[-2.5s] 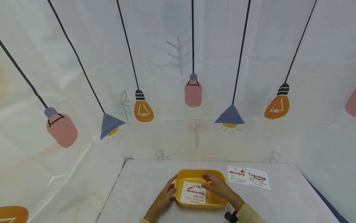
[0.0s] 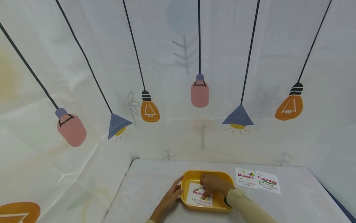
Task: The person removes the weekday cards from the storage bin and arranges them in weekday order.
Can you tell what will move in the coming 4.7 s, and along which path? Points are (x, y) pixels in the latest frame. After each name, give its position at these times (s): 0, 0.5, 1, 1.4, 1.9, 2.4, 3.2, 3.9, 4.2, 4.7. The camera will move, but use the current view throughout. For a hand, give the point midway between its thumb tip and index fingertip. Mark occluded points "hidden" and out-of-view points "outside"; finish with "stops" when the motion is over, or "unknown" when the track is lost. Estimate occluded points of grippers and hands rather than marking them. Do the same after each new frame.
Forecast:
white Wednesday card: (200, 195) (200, 195) (199, 194) (200, 194) (200, 194) (200, 194) (208, 191) (213, 186) (216, 184) (217, 184)
right hand: (203, 195) (203, 195) (203, 194) (202, 194) (203, 190) (201, 188) (208, 183) (216, 179) (220, 179) (223, 178)

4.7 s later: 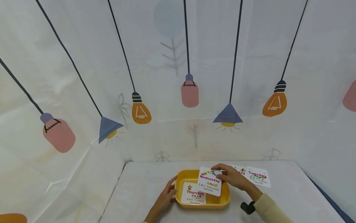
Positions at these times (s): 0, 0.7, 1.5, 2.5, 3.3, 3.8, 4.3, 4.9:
white Wednesday card: (210, 181) (226, 177) (258, 169) (282, 183) stops
right hand: (215, 175) (232, 170) (268, 163) (292, 181) (288, 184) (282, 187) stops

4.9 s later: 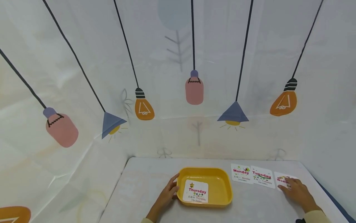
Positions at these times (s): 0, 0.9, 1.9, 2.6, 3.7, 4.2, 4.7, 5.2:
right hand: (286, 188) (273, 173) (235, 169) (214, 170) (201, 176) (201, 175) (199, 176) (198, 180)

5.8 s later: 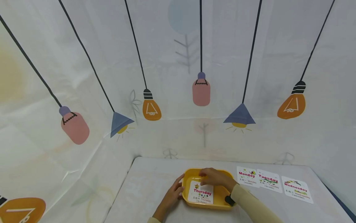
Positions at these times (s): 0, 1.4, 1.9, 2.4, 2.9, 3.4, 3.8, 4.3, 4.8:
right hand: (201, 184) (201, 191) (201, 192) (201, 193) (201, 191) (201, 190) (201, 189) (200, 184) (202, 183)

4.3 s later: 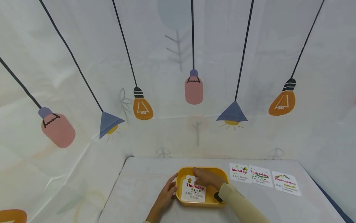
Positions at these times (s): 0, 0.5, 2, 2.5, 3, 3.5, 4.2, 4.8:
white Thursday card: (194, 189) (195, 189) (226, 178) (243, 182) (250, 196) (248, 200) stops
right hand: (194, 183) (195, 182) (226, 170) (243, 179) (249, 190) (246, 195) (247, 197) (246, 200)

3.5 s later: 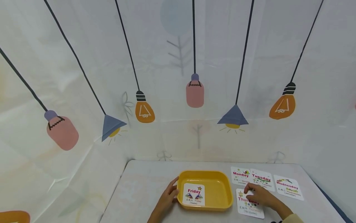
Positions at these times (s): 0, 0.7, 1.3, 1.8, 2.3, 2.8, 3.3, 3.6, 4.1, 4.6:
right hand: (247, 199) (248, 201) (248, 203) (248, 204) (248, 204) (245, 196) (235, 183) (223, 178) (206, 178) (197, 180)

